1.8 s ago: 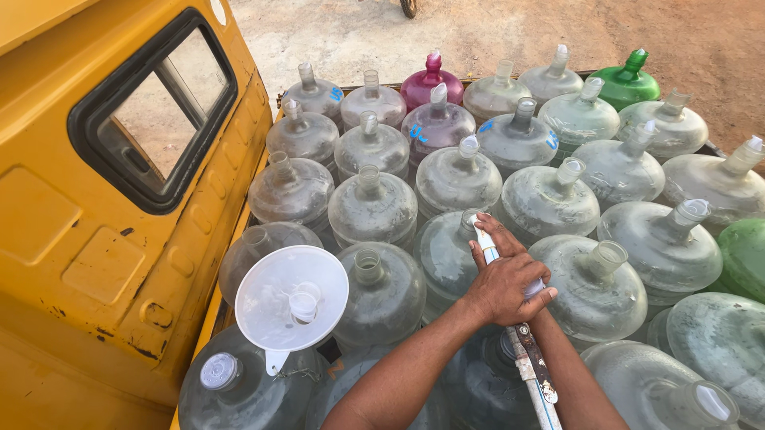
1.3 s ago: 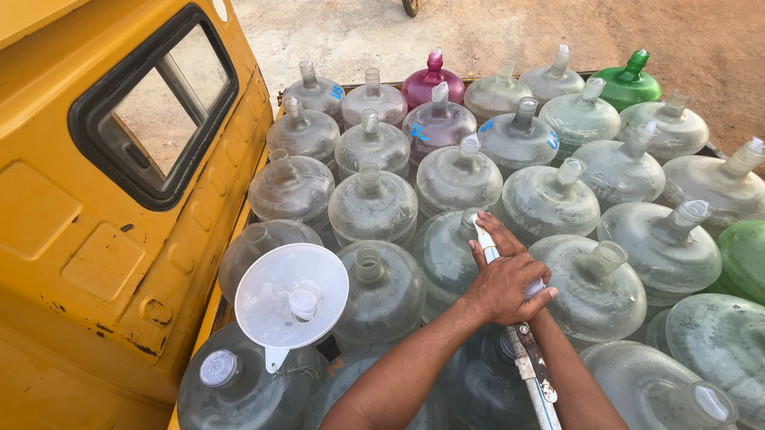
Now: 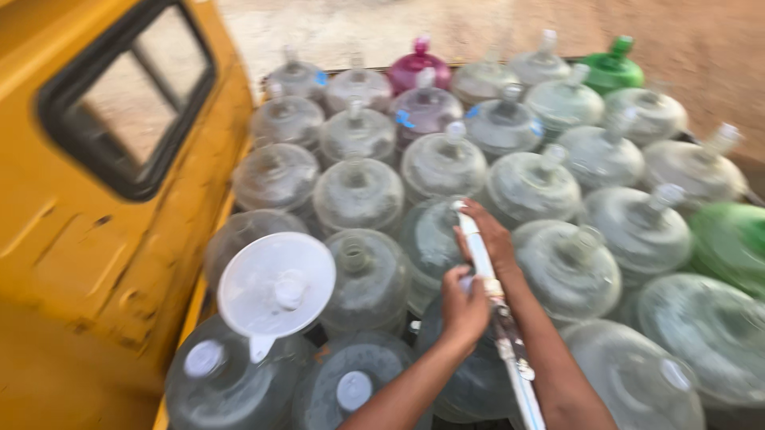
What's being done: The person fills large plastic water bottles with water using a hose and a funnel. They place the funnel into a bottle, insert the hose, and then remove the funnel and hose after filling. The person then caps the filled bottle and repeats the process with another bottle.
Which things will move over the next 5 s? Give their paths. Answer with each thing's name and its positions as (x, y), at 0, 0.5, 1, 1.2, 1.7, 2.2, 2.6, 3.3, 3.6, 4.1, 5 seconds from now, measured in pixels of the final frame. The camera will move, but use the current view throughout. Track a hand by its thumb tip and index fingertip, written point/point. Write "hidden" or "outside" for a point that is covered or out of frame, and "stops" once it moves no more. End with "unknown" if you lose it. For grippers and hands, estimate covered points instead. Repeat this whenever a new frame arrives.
white hose pipe with valve: (501, 317) (503, 333) (507, 322) (510, 315) (441, 374) (412, 360) (413, 372) (417, 383) (405, 356) (398, 388) (406, 370)
pale lavender bottle cap: (465, 283) (474, 304) (478, 299) (480, 295) (405, 359) (395, 262) (417, 241) (447, 213) (458, 203) stops
left hand: (484, 278)/(474, 270) (493, 297)/(492, 299) (499, 290)/(496, 297) (501, 285)/(499, 293) (438, 345)/(433, 347) (414, 273)/(401, 264) (478, 217)/(468, 206) (471, 220)/(468, 204) (457, 246)/(453, 205) (390, 343)/(394, 321) (362, 309)/(388, 258)
right hand: (457, 227)/(462, 207) (457, 232)/(464, 211) (460, 229)/(466, 209) (461, 226)/(465, 205) (371, 265)/(370, 241) (352, 281)/(352, 257) (352, 284)/(355, 263) (349, 289)/(352, 270) (350, 275)/(352, 258) (342, 273)/(347, 255) (363, 275)/(371, 248)

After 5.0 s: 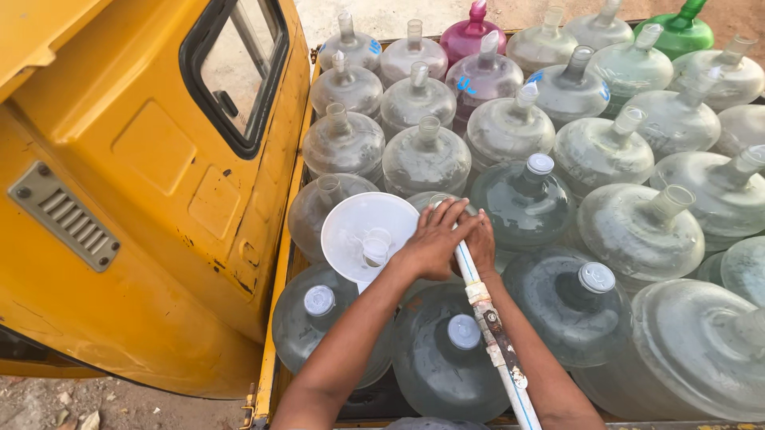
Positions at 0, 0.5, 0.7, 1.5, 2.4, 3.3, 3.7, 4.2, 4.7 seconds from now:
left hand: (448, 263)/(476, 214) (474, 273)/(479, 228) (473, 274)/(477, 229) (474, 274)/(479, 231) (473, 272)/(477, 231) (469, 277)/(479, 229) (371, 239)/(383, 216) (372, 247)/(368, 232) (372, 237)/(380, 221)

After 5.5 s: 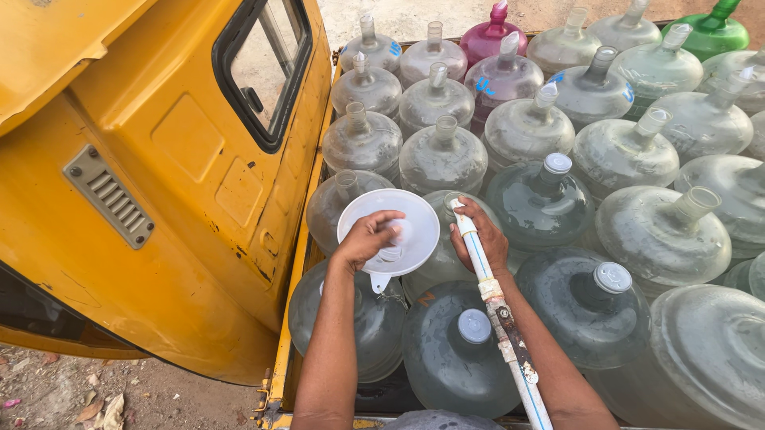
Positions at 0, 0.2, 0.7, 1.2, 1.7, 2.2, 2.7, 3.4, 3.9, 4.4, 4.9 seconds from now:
white plastic funnel: (393, 233) (393, 233) (393, 233) (393, 233) (393, 233) (392, 233) (392, 235) (390, 228) (477, 117) (640, 220) (620, 224)
white hose pipe with valve: (501, 315) (501, 315) (501, 317) (502, 314) (497, 312) (497, 314) (482, 317) (485, 316) (475, 315) (469, 318) (483, 316)
pale lavender bottle cap: (390, 252) (390, 252) hidden hidden hidden (368, 213) (378, 217) hidden hidden hidden hidden
left hand: (396, 230)/(401, 218) (387, 218)/(388, 214) (384, 250)/(388, 217) (384, 244)/(389, 230) (391, 222)/(383, 224) (377, 207)/(370, 205) (391, 210)/(384, 207) (424, 275)/(417, 252) (460, 205)/(467, 198) (581, 244)/(588, 235) (449, 207)/(454, 192)

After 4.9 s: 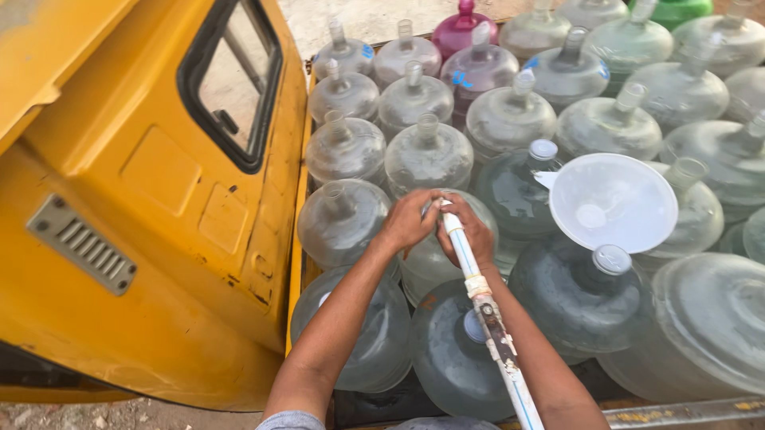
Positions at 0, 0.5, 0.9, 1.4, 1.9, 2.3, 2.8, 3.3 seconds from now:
left hand: (439, 205)/(443, 190) (438, 224)/(442, 195) (439, 224)/(442, 196) (442, 226)/(443, 196) (438, 231)/(443, 196) (430, 213)/(433, 201) (419, 194)/(426, 201) (426, 205)/(428, 198)

